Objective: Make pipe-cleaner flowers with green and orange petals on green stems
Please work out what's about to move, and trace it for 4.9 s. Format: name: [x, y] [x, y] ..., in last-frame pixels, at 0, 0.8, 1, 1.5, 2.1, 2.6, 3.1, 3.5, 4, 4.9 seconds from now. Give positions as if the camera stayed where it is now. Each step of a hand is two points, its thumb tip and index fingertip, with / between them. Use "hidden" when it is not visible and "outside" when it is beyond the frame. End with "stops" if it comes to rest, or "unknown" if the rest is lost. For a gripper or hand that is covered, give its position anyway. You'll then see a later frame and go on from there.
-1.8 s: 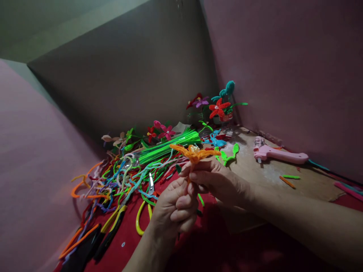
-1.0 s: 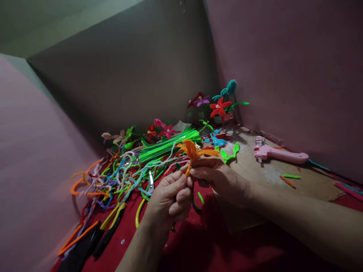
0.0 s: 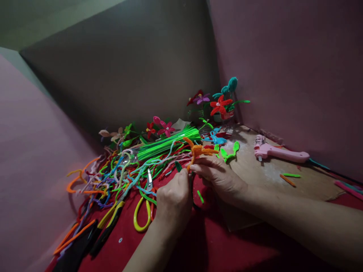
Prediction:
left hand: [192, 179]/[192, 178] [195, 178]/[193, 185] [191, 176]/[191, 187] [189, 174]/[194, 181] [190, 174]/[191, 183] [192, 174]/[193, 178] [189, 175]/[192, 183] [194, 177]/[195, 173] [190, 179]/[193, 190] [189, 174]/[190, 181]
right hand: [192, 167]/[191, 169] [193, 166]/[188, 168] [189, 172]/[186, 173] [192, 170]/[191, 168] [192, 170]/[186, 168] [194, 168]/[189, 167] [191, 171]/[182, 168] [194, 169]/[189, 168] [191, 176]/[184, 174] [190, 173]/[190, 179]

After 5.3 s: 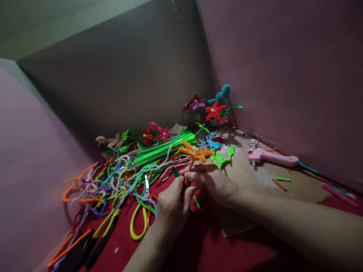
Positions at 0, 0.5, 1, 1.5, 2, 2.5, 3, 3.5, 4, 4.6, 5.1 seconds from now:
orange pipe-cleaner flower: [195, 155] [187, 156] [190, 155] [181, 171] [189, 164] [188, 167] [190, 166] [186, 168] [179, 189] [187, 168] [183, 154]
left hand: [190, 184]/[191, 183] [185, 183]/[189, 196] [175, 172]/[181, 179] [176, 182]/[178, 197] [183, 179]/[188, 185] [170, 181]/[176, 186] [194, 194]/[199, 187] [145, 158]/[149, 155] [201, 163]/[198, 174] [202, 165]/[199, 147] [200, 176]/[203, 157]
right hand: [187, 175]/[185, 177] [184, 175]/[180, 183] [185, 169]/[184, 171] [183, 181]/[181, 190] [186, 179]/[185, 185] [188, 179]/[188, 189] [188, 181]/[184, 186] [187, 183]/[182, 183] [185, 194]/[183, 199] [186, 185]/[178, 184] [188, 172]/[184, 168]

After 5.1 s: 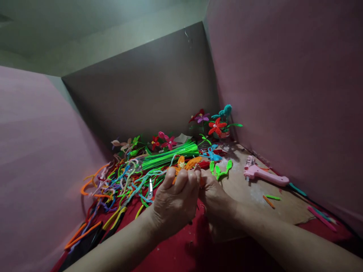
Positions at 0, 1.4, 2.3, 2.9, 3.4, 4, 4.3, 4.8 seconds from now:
orange pipe-cleaner flower: [184, 167] [188, 166] [186, 176] [185, 173] [189, 174] [199, 159] [201, 160] [202, 162]
left hand: [196, 187]/[200, 172] [192, 179]/[192, 172] [174, 167]/[177, 169] [168, 168]/[169, 183] [174, 172]/[176, 183] [201, 185]/[196, 181] [197, 182]/[195, 181] [195, 183]/[197, 183]
right hand: [187, 183]/[184, 178] [187, 185]/[181, 186] [185, 193]/[189, 203] [187, 188]/[185, 185] [187, 186]/[183, 179] [194, 171]/[192, 172] [195, 170]/[194, 175] [194, 172]/[197, 180]

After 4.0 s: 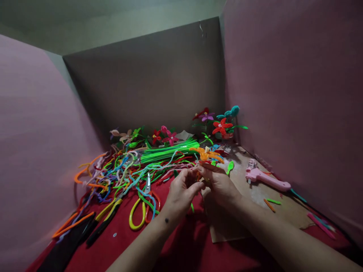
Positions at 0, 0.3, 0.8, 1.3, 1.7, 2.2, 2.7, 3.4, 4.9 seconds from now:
orange pipe-cleaner flower: [205, 156] [206, 157] [206, 160] [201, 158] [203, 160] [199, 160] [202, 160] [204, 160] [193, 173]
left hand: [205, 182]/[200, 178] [200, 180]/[198, 178] [197, 180]/[199, 180] [193, 178]/[195, 184] [195, 180]/[200, 181] [189, 179]/[190, 189] [195, 183]/[196, 183] [198, 184]/[198, 183] [188, 188]/[195, 195]
right hand: [199, 168]/[196, 169] [200, 167]/[197, 171] [198, 169]/[200, 178] [194, 176]/[186, 172] [194, 175]/[189, 175] [190, 180]/[183, 177] [193, 176]/[189, 174] [194, 174]/[189, 178] [196, 178]/[194, 185]

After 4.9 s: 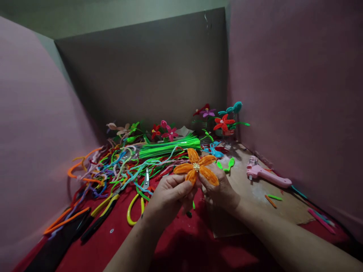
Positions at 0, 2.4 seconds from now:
left hand: [193, 182]/[199, 190] [179, 172]/[188, 185]

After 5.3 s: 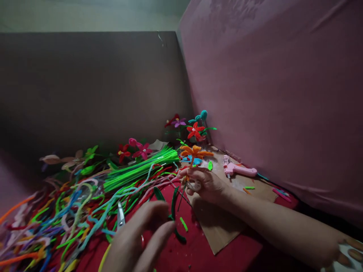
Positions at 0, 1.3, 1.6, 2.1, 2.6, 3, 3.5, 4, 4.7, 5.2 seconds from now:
orange pipe-cleaner flower: [194, 153] [188, 164] [191, 163] [187, 161] [186, 159] [190, 160] [187, 161] [184, 159] [194, 160] [189, 159]
left hand: [158, 236]/[159, 220] [185, 189]/[186, 193] [183, 193]/[186, 189] [182, 191]/[183, 193] [182, 191]/[184, 196] [184, 193]/[187, 197] [182, 194]/[185, 199] [185, 192]/[187, 197] [184, 197]/[185, 186] [181, 190]/[184, 187]
right hand: [189, 172]/[182, 174] [185, 185]/[180, 187] [184, 181]/[183, 184] [183, 187]/[173, 188] [183, 184]/[175, 183] [184, 186]/[178, 189] [184, 191]/[176, 194] unknown

